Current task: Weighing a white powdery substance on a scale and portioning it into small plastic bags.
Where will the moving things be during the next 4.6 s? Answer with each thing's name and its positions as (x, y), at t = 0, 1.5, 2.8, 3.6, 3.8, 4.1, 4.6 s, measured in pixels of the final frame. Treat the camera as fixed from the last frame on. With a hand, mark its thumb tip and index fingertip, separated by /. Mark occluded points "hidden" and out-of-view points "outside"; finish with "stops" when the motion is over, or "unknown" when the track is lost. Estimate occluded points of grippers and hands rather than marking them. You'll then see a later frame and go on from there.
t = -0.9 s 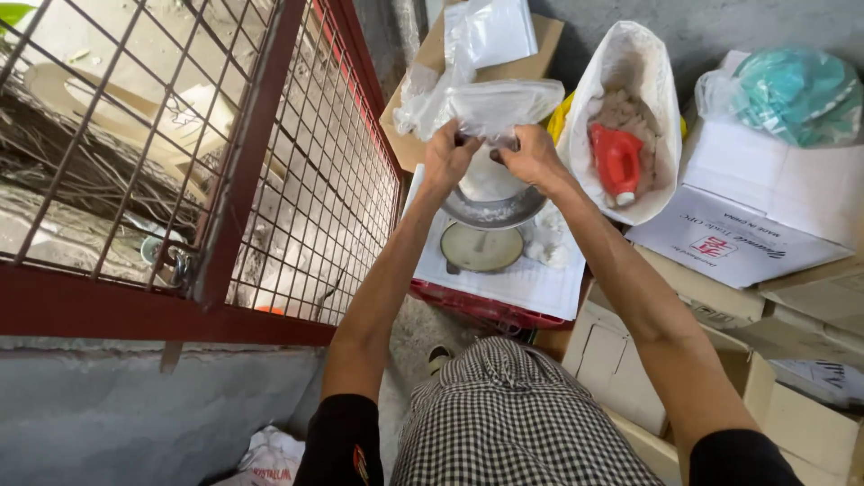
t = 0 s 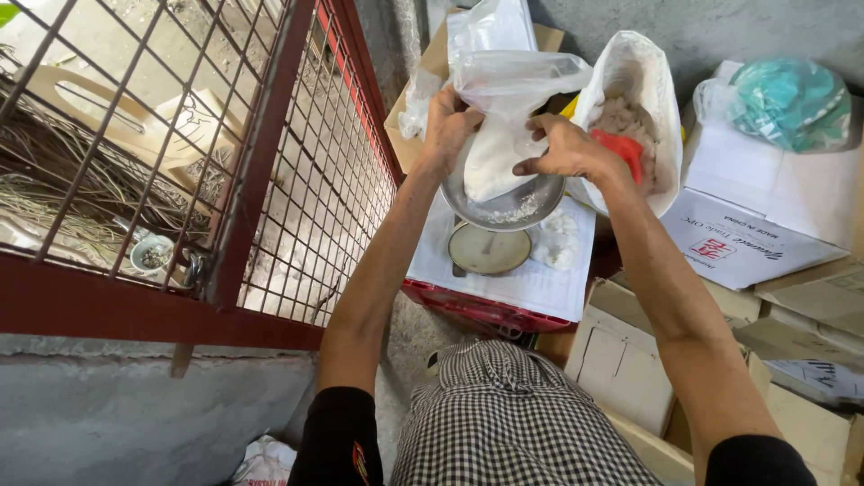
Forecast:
clear plastic bag of white powder: (501, 139) (520, 145) (498, 162) (521, 163) (525, 167) (512, 199) (521, 187)
left hand: (487, 106)/(490, 89) (494, 199)/(477, 141) (499, 25)/outside (531, 172)/(526, 173) (528, 172)/(531, 177) (520, 175)/(527, 173) (514, 190)/(524, 184)
right hand: (518, 171)/(531, 131) (525, 121)/(525, 104) (486, 131)/(484, 130) (553, 70)/(559, 64) (585, 59)/(591, 52) (493, 144)/(480, 102) (548, 158)/(551, 171)

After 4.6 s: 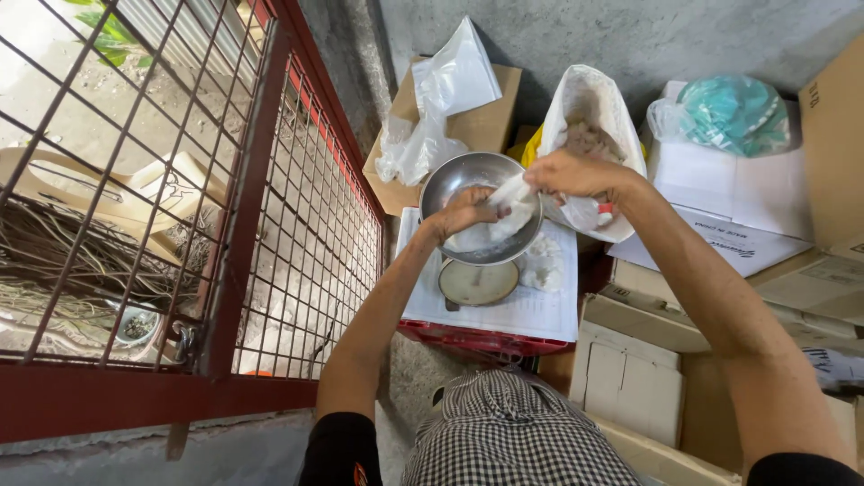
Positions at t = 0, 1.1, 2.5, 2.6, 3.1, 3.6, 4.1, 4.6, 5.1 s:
clear plastic bag of white powder: (505, 215) (568, 217) (498, 183) (497, 181) (476, 188) (466, 186) (468, 192) (480, 202) (488, 207)
left hand: (498, 219)/(507, 211) (559, 184)/(553, 175) (476, 200)/(482, 199) (477, 203)/(482, 200) (479, 205)/(480, 202) (477, 206)/(480, 199) (471, 206)/(475, 203) (490, 215)/(481, 204) (487, 213)/(478, 209)
right hand: (526, 186)/(531, 197) (500, 236)/(501, 254) (487, 212)/(491, 205) (487, 210)/(491, 204) (490, 197)/(494, 193) (485, 203)/(490, 195) (481, 204)/(485, 200) (486, 197)/(488, 197) (505, 210)/(505, 210)

